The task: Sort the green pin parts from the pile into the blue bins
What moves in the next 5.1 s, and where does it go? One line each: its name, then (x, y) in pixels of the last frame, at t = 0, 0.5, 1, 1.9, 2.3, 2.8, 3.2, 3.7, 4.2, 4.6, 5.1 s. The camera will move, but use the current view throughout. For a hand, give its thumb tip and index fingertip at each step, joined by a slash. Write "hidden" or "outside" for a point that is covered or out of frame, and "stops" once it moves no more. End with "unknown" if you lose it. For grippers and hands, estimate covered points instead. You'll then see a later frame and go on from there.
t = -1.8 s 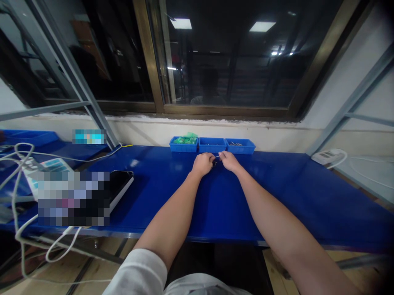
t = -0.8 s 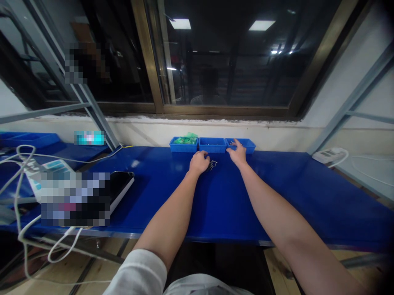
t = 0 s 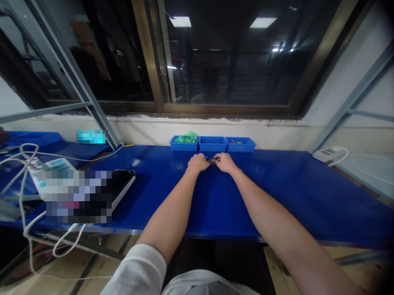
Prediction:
small metal pin: hidden hidden hidden hidden hidden hidden (212, 158) (215, 154) (218, 156) (229, 142) hidden
left hand: (212, 164)/(204, 162) (211, 160)/(208, 160) (211, 155)/(214, 155) (213, 161)/(208, 160) (213, 163)/(209, 163) (211, 160)/(208, 161) (211, 157)/(210, 158) (213, 155)/(213, 154) (214, 157)/(215, 153) (208, 151)/(207, 150) (216, 164)/(207, 159)
right hand: (212, 161)/(212, 160) (215, 158)/(212, 155) (215, 156)/(214, 156) (227, 149)/(230, 139) (216, 160)/(214, 155) (214, 160)/(213, 156) (214, 158)/(211, 155) (217, 154)/(214, 155) (220, 152)/(221, 156) (231, 143)/(231, 143) (218, 157)/(216, 152)

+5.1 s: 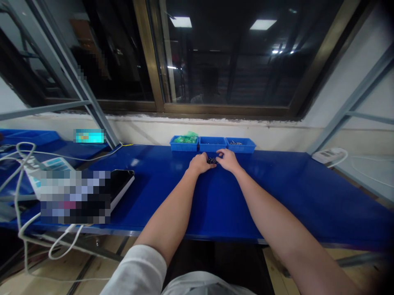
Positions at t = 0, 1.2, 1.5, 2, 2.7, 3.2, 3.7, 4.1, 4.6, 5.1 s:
left hand: (216, 165)/(207, 160) (208, 158)/(207, 158) (208, 160)/(207, 159) (206, 159)/(207, 159) (208, 150)/(208, 154) (205, 156)/(205, 154) (210, 157)/(210, 154) (211, 156)/(212, 158) (207, 153)/(207, 154) (201, 158)/(203, 155)
right hand: (218, 158)/(216, 153) (218, 159)/(219, 157) (222, 162)/(221, 160) (221, 157)/(219, 155) (219, 150)/(218, 153) (220, 155)/(218, 153) (216, 156)/(215, 158) (214, 156)/(213, 155) (219, 149)/(218, 143) (220, 157)/(216, 151)

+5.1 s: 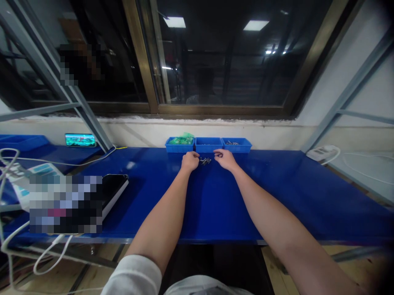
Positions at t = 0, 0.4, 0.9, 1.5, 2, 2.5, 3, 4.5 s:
small metal pin: hidden hidden (208, 162) (210, 160) (214, 155) (228, 144) hidden hidden
small metal pin: hidden hidden hidden hidden hidden hidden (209, 162) (226, 145)
left hand: (197, 159)/(199, 157) (205, 164)/(205, 162) (205, 165)/(205, 164) (206, 162)/(208, 163) (206, 157)/(205, 153) (203, 160)/(203, 158) (206, 165)/(207, 164) (202, 157)/(202, 154)
right hand: (216, 157)/(213, 151) (210, 161)/(207, 159) (211, 163)/(211, 161) (212, 160)/(213, 159) (220, 153)/(218, 154) (230, 151)/(230, 144) (212, 163)/(211, 162) (225, 150)/(223, 150)

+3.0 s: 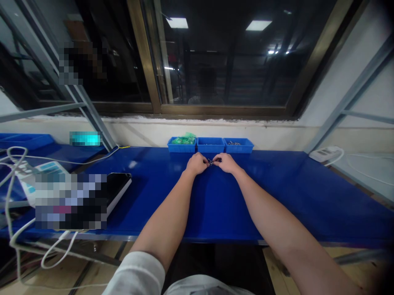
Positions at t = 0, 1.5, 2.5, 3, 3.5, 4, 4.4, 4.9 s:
small metal pin: (211, 162) (228, 145) hidden hidden hidden hidden hidden hidden
left hand: (208, 165)/(208, 164) (203, 157)/(204, 154) (209, 162)/(208, 161) (210, 158)/(210, 159) (208, 158)/(211, 158) (196, 159)/(198, 155) (199, 161)/(201, 160) (205, 159)/(208, 160)
right hand: (214, 163)/(212, 162) (227, 150)/(225, 150) (214, 163)/(212, 163) (213, 158)/(213, 159) (215, 156)/(215, 156) (227, 150)/(229, 141) (213, 162)/(211, 159) (212, 158)/(210, 160)

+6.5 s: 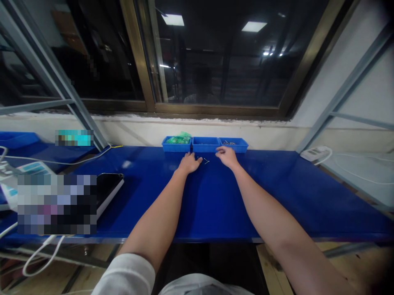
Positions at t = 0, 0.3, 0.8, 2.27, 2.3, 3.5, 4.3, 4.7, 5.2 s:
left hand: (201, 159)/(195, 154) (208, 166)/(205, 158) (208, 159)/(209, 158) (198, 156)/(196, 149) (198, 156)/(196, 150) (205, 161)/(204, 161) (199, 158)/(197, 153) (201, 163)/(200, 160) (204, 158)/(201, 154)
right hand: (217, 155)/(215, 151) (209, 163)/(207, 161) (210, 158)/(208, 159) (214, 153)/(209, 141) (213, 153)/(209, 142) (206, 159)/(205, 158) (211, 154)/(211, 143) (208, 160)/(208, 160) (211, 158)/(210, 159)

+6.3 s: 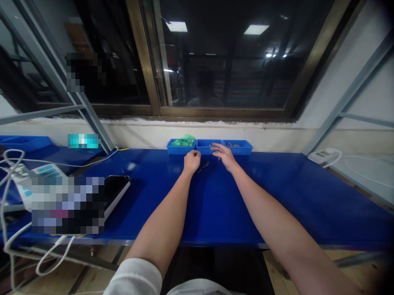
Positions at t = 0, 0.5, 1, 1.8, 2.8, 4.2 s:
left hand: (199, 154)/(200, 154) (208, 166)/(198, 163) (205, 169)/(202, 168) (210, 162)/(211, 160) (212, 161)/(211, 162) (207, 166)/(205, 161)
right hand: (215, 153)/(211, 148) (214, 162)/(209, 154) (210, 165)/(207, 166) (211, 160)/(210, 162) (215, 157)/(213, 159) (216, 165)/(213, 165)

